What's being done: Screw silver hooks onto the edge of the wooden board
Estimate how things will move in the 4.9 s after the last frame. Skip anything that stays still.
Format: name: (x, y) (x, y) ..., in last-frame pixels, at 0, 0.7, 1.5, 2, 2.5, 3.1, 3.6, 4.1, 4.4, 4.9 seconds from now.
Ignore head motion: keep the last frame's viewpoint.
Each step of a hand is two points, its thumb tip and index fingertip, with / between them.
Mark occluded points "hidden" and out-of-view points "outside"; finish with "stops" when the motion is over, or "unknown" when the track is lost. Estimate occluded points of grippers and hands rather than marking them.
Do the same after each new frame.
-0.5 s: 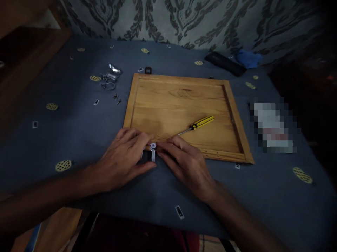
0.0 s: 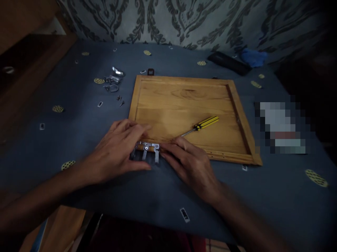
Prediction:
yellow and black screwdriver: (199, 127) (199, 127) (199, 127) (199, 127) (199, 127) (206, 131) (222, 127) (224, 144) (218, 144) (211, 145)
left hand: (152, 166)/(153, 130) (143, 161)/(152, 134) (157, 166)/(161, 136) (155, 162)/(162, 136) stops
right hand: (164, 151)/(159, 147) (163, 151)/(158, 148) (163, 150)/(158, 148) (163, 150)/(157, 148) (208, 122)/(206, 114) (204, 121)/(209, 125) (223, 115)/(259, 117) (263, 129)/(238, 133) (253, 131)/(232, 135) (237, 132)/(224, 136)

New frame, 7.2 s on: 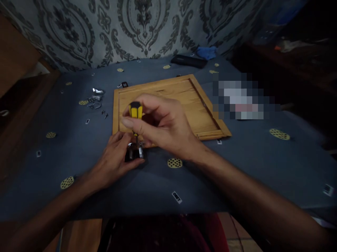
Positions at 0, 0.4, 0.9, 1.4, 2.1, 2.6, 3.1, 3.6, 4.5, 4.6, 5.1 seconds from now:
right hand: (112, 122)/(135, 124) (120, 113)/(140, 122) (118, 118)/(139, 126) (121, 111)/(143, 125) (117, 122)/(143, 127) (116, 130)/(138, 132) (117, 120)/(146, 124) (118, 122)/(140, 125) (119, 115)/(123, 114) (123, 107)/(126, 112) (118, 119)/(126, 118)

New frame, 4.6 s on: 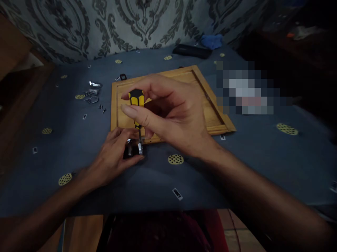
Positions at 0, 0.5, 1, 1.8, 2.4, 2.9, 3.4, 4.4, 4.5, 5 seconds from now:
yellow and black screwdriver: (137, 113) (135, 116) (127, 117) (136, 113) (134, 117) (134, 116) (135, 117) (137, 111) (142, 112) (131, 132)
left hand: (141, 151)/(139, 136) (141, 152)/(138, 139) (141, 151)/(139, 137) (141, 151)/(138, 137) (141, 151)/(138, 138) (140, 152)/(138, 139) (140, 151)/(138, 138) (141, 153)/(138, 139) (143, 154)/(139, 138) (135, 140)/(129, 114)
right hand: (117, 96)/(122, 104) (112, 111)/(122, 111) (114, 119)/(125, 120) (104, 114)/(143, 113) (113, 115)/(143, 116) (113, 118)/(139, 117) (112, 116)/(140, 111) (108, 112)/(146, 113) (119, 112)/(148, 114) (124, 141)/(118, 79)

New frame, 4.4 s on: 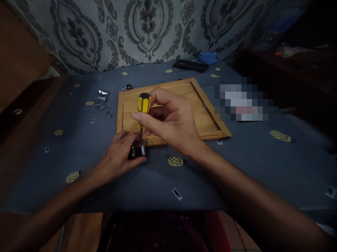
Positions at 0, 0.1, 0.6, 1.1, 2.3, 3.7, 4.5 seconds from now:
yellow and black screwdriver: (143, 114) (146, 116) (138, 130) (112, 115) (124, 119) (128, 122) (130, 124)
left hand: (144, 154)/(141, 141) (145, 156)/(142, 141) (142, 135)/(138, 116) (117, 105)/(108, 89) (126, 117)/(123, 106) (133, 123)/(134, 107) (132, 122)/(130, 104)
right hand: (122, 114)/(150, 117) (129, 114)/(152, 117) (132, 138)/(131, 91) (143, 133)/(150, 131) (141, 155)/(145, 158) (140, 156)/(143, 157) (161, 127)/(165, 141)

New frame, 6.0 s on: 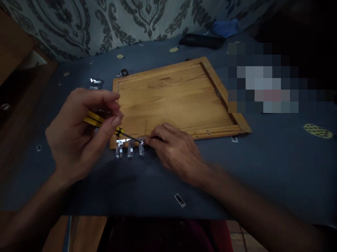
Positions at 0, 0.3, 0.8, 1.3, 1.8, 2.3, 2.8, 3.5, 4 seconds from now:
yellow and black screwdriver: (112, 127) (113, 124) (113, 123) (120, 121) (119, 120) (121, 120) (121, 120) (120, 120) (119, 123)
left hand: (120, 117)/(123, 94) (124, 120)/(122, 80) (124, 123)/(117, 93) (127, 124)/(126, 106) (129, 117)/(122, 104) (126, 118)/(125, 98) (128, 116)/(124, 100) (130, 120)/(124, 99) (125, 125)/(130, 104)

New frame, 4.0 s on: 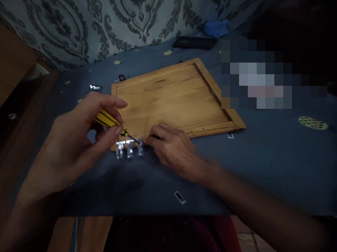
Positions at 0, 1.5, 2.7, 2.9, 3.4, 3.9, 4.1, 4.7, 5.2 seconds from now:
left hand: (121, 127)/(125, 108) (128, 129)/(122, 104) (129, 124)/(124, 107) (125, 123)/(123, 105) (123, 123)/(124, 104) (126, 128)/(126, 105) (125, 124)/(124, 107) (126, 128)/(126, 104) (124, 127)/(126, 105)

